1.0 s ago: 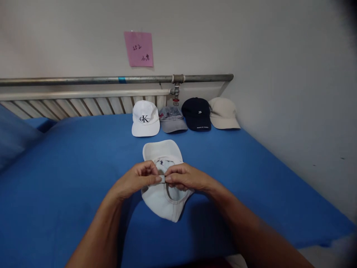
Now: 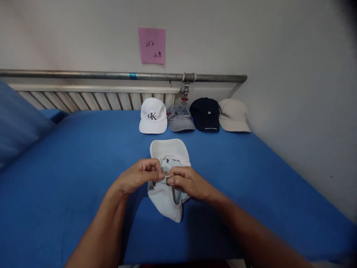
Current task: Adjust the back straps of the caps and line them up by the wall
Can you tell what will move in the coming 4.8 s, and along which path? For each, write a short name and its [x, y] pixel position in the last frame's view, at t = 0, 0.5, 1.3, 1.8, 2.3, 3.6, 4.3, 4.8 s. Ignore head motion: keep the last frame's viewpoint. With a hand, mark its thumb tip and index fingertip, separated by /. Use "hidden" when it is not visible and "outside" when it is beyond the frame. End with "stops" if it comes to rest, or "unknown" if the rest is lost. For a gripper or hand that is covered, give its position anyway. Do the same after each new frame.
off-white cap with metal buckle: [170, 180] [170, 179] [170, 178] [171, 177] [170, 177] [197, 178] [199, 178] [190, 181]
left hand: [166, 176]/[159, 176] [165, 175]/[159, 178] [165, 168]/[159, 173] [165, 168]/[159, 174] [164, 166]/[158, 173] [199, 193]/[191, 199] [205, 191]/[200, 194] [195, 194]/[188, 196]
right hand: [167, 180]/[177, 185] [169, 176]/[177, 183] [167, 178]/[166, 171] [169, 175]/[169, 170] [169, 176]/[168, 169] [210, 197]/[210, 200] [211, 198]/[207, 193] [203, 199]/[202, 202]

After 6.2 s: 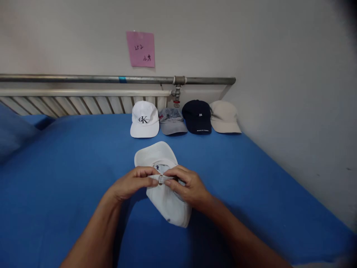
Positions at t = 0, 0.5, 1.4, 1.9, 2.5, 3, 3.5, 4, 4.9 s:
off-white cap with metal buckle: [163, 182] [164, 180] [162, 175] [161, 175] [167, 179] [168, 180] [170, 180] stops
left hand: [158, 183]/[160, 181] [162, 188]/[166, 181] [167, 182]/[165, 169] [168, 182]/[164, 171] [167, 181]/[164, 170] [169, 183]/[166, 175] [173, 187]/[174, 184] [175, 187]/[167, 194] [151, 164]/[148, 174]
right hand: [166, 180]/[162, 177] [170, 184]/[163, 182] [173, 183]/[176, 187] [171, 183]/[171, 185] [176, 182]/[175, 177] [173, 181]/[176, 182] [178, 183]/[181, 183] [176, 186]/[178, 185] [202, 166]/[203, 162]

